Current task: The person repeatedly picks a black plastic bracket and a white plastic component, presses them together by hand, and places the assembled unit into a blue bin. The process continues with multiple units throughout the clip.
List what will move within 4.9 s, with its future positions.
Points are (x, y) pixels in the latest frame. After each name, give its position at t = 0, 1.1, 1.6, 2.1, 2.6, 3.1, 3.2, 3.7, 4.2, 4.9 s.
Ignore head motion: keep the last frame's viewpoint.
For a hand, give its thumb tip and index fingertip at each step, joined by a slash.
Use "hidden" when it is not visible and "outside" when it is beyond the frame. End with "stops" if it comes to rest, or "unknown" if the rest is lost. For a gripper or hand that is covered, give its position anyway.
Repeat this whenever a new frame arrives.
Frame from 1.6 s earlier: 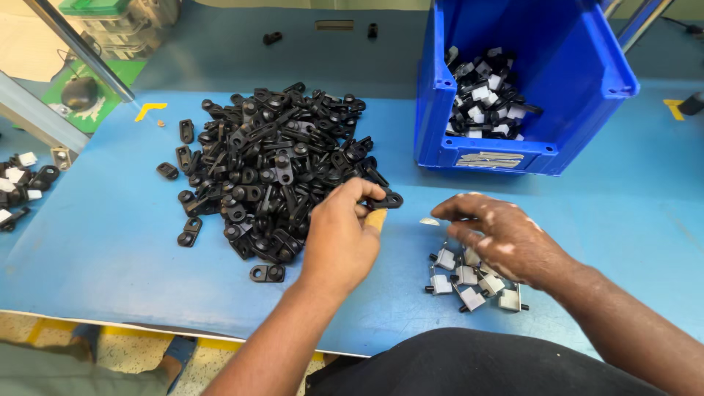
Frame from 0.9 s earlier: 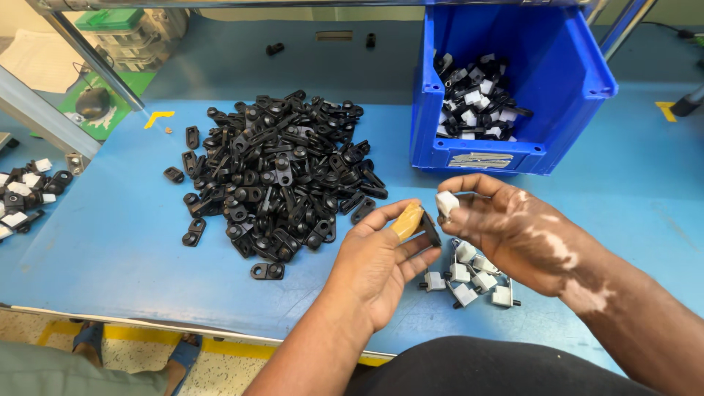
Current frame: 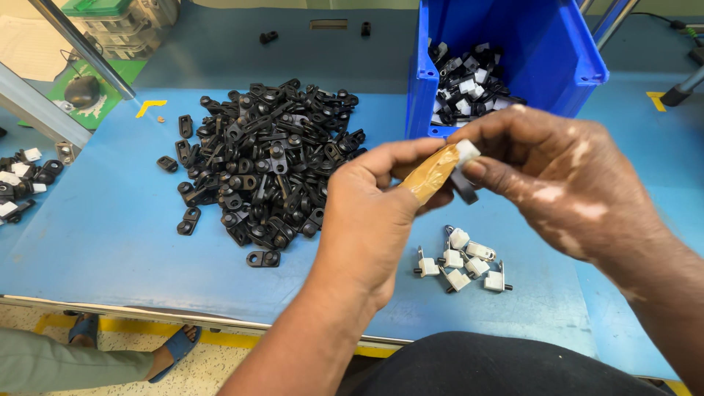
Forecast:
black plastic bracket: (463, 186) (476, 151) (530, 104) (535, 84) (540, 64) (554, 77) (550, 90) (524, 98) hidden hidden
white plastic component with metal tab: (465, 153) (504, 116) (582, 86) (634, 75) (584, 86) (539, 118) (535, 125) (510, 132) hidden hidden
bunch of white plastic components: hidden outside outside outside outside outside outside outside outside (630, 220)
left hand: (442, 173)/(446, 151) (472, 121)/(458, 117) (498, 66)/(494, 70) (542, 65)/(526, 41) (509, 76)/(500, 29) (531, 78)/(530, 54) (509, 95)/(507, 74) (475, 118)/(481, 109) (373, 166)/(373, 143) (369, 191)/(371, 176)
right hand: (464, 173)/(453, 148) (492, 138)/(531, 86) (550, 112)/(614, 69) (572, 80)/(596, 68) (547, 84)/(569, 63) (492, 158)/(573, 94) (490, 164)/(572, 106) (461, 164)/(522, 117) (538, 166)/(575, 127) (591, 224)/(595, 210)

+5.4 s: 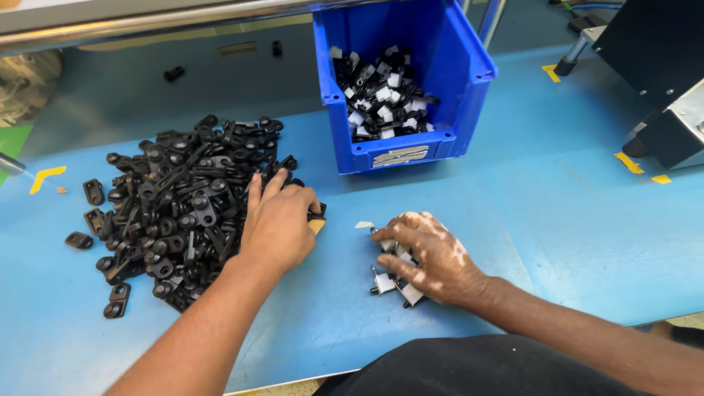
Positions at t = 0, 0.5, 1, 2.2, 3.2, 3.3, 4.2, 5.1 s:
black plastic bracket: (317, 211) (366, 194) (409, 194) (419, 173) hidden hidden (468, 105) hidden
white plastic component with metal tab: hidden (438, 193) (423, 172) (440, 133) (513, 149) (502, 140) (460, 146) hidden
left hand: (310, 223)/(312, 214) (357, 206)/(354, 181) (384, 183)/(397, 182) (400, 153)/(406, 132) (425, 144)/(422, 118) (422, 142)/(413, 124) (427, 134)/(429, 110) (336, 222)/(335, 203)
right hand: (382, 257)/(380, 237) (437, 177)/(435, 186) (425, 192)/(426, 163) (428, 157)/(441, 103) (460, 158)/(483, 136) (449, 146)/(474, 132) (431, 179)/(481, 124) (449, 178)/(447, 158)

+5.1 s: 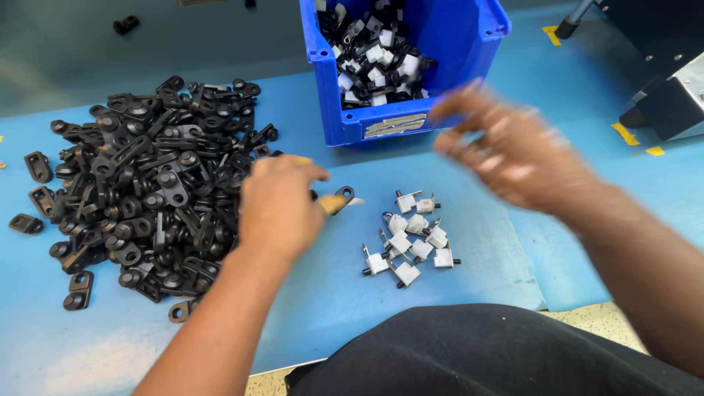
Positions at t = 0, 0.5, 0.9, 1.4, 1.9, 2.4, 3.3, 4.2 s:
black plastic bracket: (341, 198) (360, 179) (409, 161) (409, 149) (458, 115) (473, 160) (474, 138) hidden
white plastic component with metal tab: (406, 202) (421, 165) (433, 132) (445, 147) (505, 106) (545, 116) (559, 127) (543, 112)
left hand: (324, 198)/(322, 178) (356, 193)/(356, 169) (375, 138)/(402, 140) (385, 137)/(415, 149) (470, 133)/(460, 74) (481, 97)/(480, 84) (456, 93)/(452, 91) (439, 92)/(413, 50)
right hand: (449, 151)/(447, 127) (416, 183)/(412, 156) (442, 147)/(436, 115) (446, 149)/(432, 121) (483, 111)/(475, 77) (495, 149)/(539, 90) (502, 145)/(570, 95) (479, 136)/(492, 79)

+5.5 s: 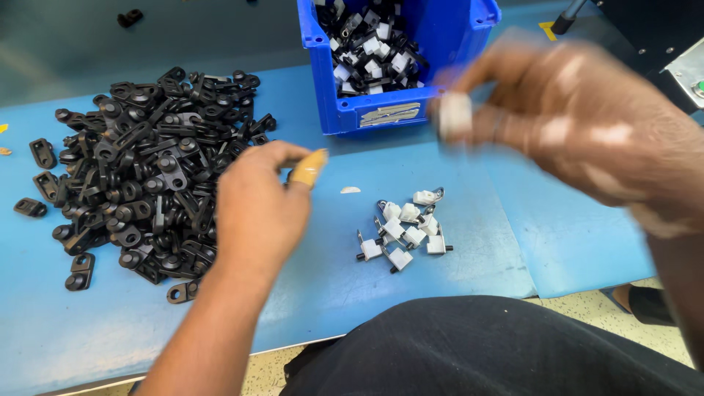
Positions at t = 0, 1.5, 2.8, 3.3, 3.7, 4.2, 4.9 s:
black plastic bracket: hidden (383, 151) (423, 133) (423, 101) (430, 80) hidden hidden
white plastic component with metal tab: hidden (399, 121) (458, 67) (467, 68) (511, 61) (521, 51) (454, 78)
left hand: (310, 169)/(309, 153) (354, 144)/(374, 145) (424, 59)/(420, 54) (387, 82)/(389, 68) (387, 81)/(392, 49) (430, 3)/outside (423, 38)/(404, 6)
right hand: (432, 140)/(436, 110) (409, 141)/(404, 109) (442, 108)/(469, 40) (437, 98)/(478, 59) (466, 103)/(484, 69) (454, 77)/(474, 40) (424, 105)/(466, 43)

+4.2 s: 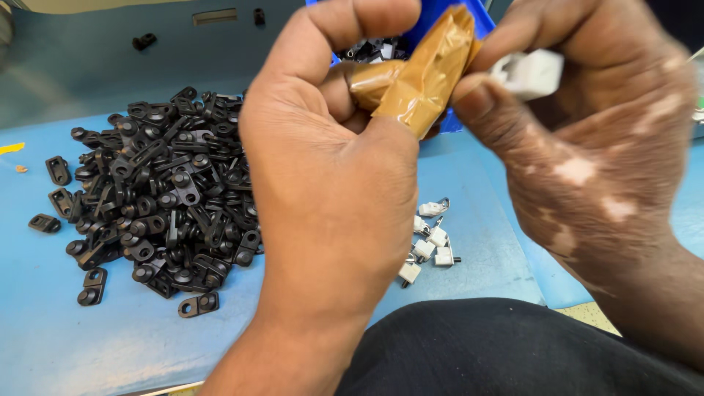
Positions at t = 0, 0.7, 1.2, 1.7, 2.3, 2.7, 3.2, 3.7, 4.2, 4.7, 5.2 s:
black plastic bracket: hidden hidden (439, 103) (425, 87) hidden hidden hidden hidden hidden hidden hidden
white plastic component with metal tab: (530, 74) (467, 99) (449, 125) (436, 85) hidden hidden hidden hidden hidden hidden hidden
black plastic bracket: hidden hidden hidden hidden (377, 199) (411, 152) (437, 128) (430, 102) (435, 135) (480, 83) (490, 84)
white plastic component with metal tab: (419, 221) (419, 221) (419, 221) (419, 221) (422, 166) (431, 107) (436, 90) (445, 68) (479, 74) (579, 67) (567, 51)
left hand: (447, 33)/outside (438, 63)/(419, 34) (410, 91)/(396, 49) (322, 179)/(317, 177) (365, 214)/(375, 183) (376, 140)/(398, 124) (394, 128)/(410, 100) (394, 113)/(396, 70) (420, 106)/(415, 74) (452, 66)/(443, 48) (470, 76)/(453, 37)
right hand: (468, 98)/(485, 64) (441, 123)/(478, 67) (421, 157)/(474, 106) (441, 164)/(450, 89) (418, 185)/(411, 159) (434, 139)/(430, 94) (451, 114)/(441, 87) (445, 104)/(458, 48) (446, 110)/(477, 57) (523, 92)/(533, 79) (511, 90)/(529, 54)

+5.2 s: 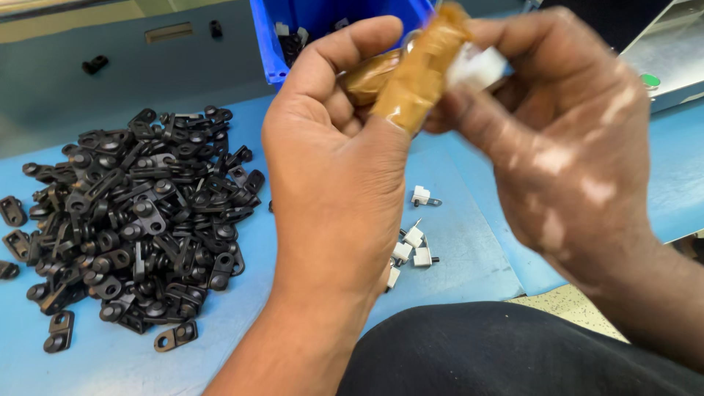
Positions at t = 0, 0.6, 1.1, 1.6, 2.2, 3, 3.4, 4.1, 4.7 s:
black plastic bracket: (430, 93) (442, 93) (416, 117) hidden hidden hidden hidden hidden hidden
white plastic component with metal tab: (477, 68) (466, 111) (424, 138) hidden hidden hidden hidden hidden hidden
black plastic bracket: hidden hidden hidden (279, 194) (357, 206) (407, 165) (378, 141) (397, 134) (402, 143)
white plastic component with metal tab: (421, 196) (421, 196) (421, 196) (421, 196) (383, 157) hidden hidden hidden hidden
left hand: (411, 85)/(392, 46) (418, 90)/(407, 55) (383, 125)/(390, 95) (273, 216)/(284, 190) (338, 181)/(345, 181) (366, 175)/(374, 116) (344, 140)/(351, 123) (367, 121)/(365, 85) (380, 110)/(384, 96)
right hand: (450, 98)/(464, 60) (443, 145)/(493, 84) (405, 179)/(453, 102) (419, 138)/(420, 119) (395, 170)/(383, 142) (406, 145)/(388, 119) (400, 151)/(407, 89) (419, 141)/(450, 81) (424, 133)/(456, 91)

